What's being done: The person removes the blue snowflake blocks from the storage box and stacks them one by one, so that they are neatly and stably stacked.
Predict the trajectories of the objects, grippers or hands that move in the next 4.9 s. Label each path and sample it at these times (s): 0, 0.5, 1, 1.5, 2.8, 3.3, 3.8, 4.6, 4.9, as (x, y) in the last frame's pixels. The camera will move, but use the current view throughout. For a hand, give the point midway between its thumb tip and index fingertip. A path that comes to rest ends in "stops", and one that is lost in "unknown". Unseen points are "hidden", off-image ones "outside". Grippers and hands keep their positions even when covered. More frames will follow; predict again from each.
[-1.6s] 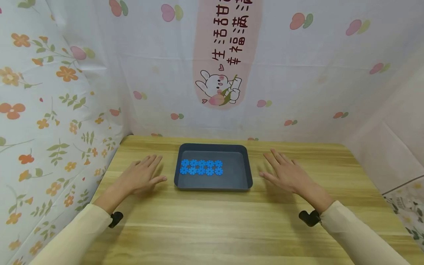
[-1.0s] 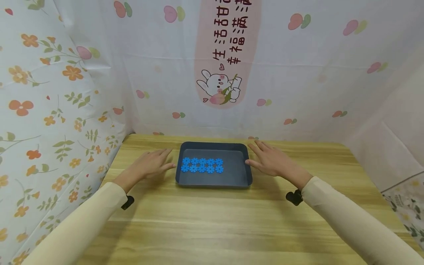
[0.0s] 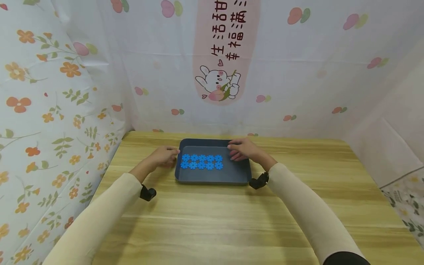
blue snowflake block: (219, 158) (219, 158) (219, 158) (218, 158) (223, 154) (229, 152) (240, 152) (254, 156) (256, 158)
right hand: (231, 144) (227, 150) (223, 154) (220, 156) (226, 153) (233, 151) (243, 151) (258, 155) (260, 156)

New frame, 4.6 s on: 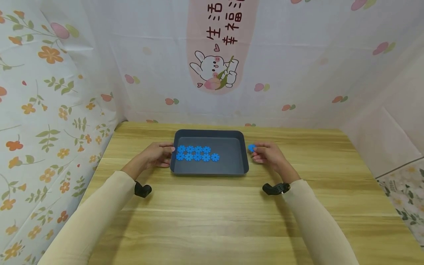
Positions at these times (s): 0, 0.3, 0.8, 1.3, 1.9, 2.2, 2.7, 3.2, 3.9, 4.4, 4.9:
right hand: (256, 147) (259, 148) (259, 149) (261, 146) (252, 137) (243, 138) (230, 143) (221, 149) (216, 154) stops

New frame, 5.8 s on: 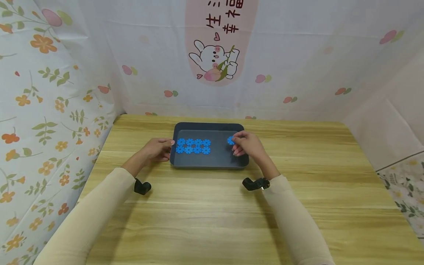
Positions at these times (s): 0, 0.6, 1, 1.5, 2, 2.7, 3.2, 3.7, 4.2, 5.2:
blue snowflake block: (231, 141) (253, 137) (256, 140) (254, 143) stops
right hand: (234, 138) (256, 135) (261, 138) (260, 140) (259, 141) (259, 142) (257, 140) (254, 142) (255, 142) (258, 137)

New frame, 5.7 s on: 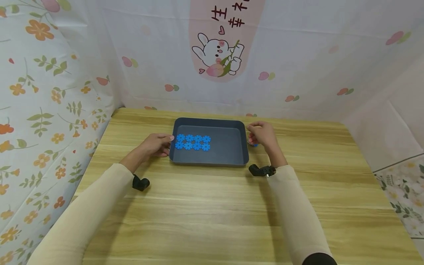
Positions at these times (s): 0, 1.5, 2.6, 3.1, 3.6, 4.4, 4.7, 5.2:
blue snowflake block: (207, 139) (207, 139) (208, 137) (214, 135) (230, 132) (254, 131) (255, 137) (253, 141)
right hand: (250, 126) (212, 134) (210, 140) (216, 132) (232, 129) (256, 129) (258, 134) (258, 139)

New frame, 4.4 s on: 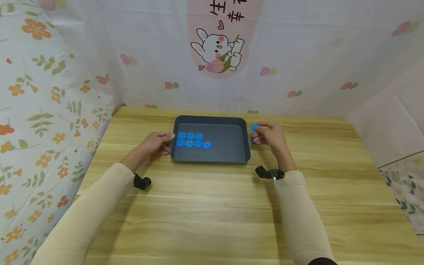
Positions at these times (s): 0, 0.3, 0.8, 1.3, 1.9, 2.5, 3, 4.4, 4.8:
blue snowflake block: (255, 128) (257, 134) (255, 138) stops
right hand: (258, 126) (260, 131) (260, 136) (259, 136) (258, 138) (257, 138) (259, 136) (229, 129) (219, 134)

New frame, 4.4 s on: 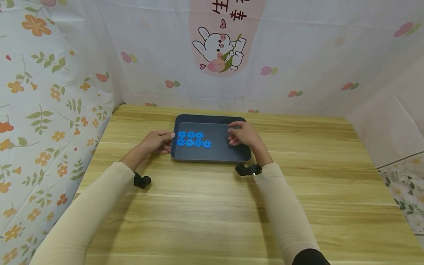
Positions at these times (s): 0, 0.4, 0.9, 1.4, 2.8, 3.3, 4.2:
blue snowflake block: (207, 144) (207, 144) (207, 144) (207, 144) (218, 136) (237, 126) (259, 132)
right hand: (230, 128) (219, 134) (210, 140) (207, 144) (218, 134) (237, 123) (262, 130)

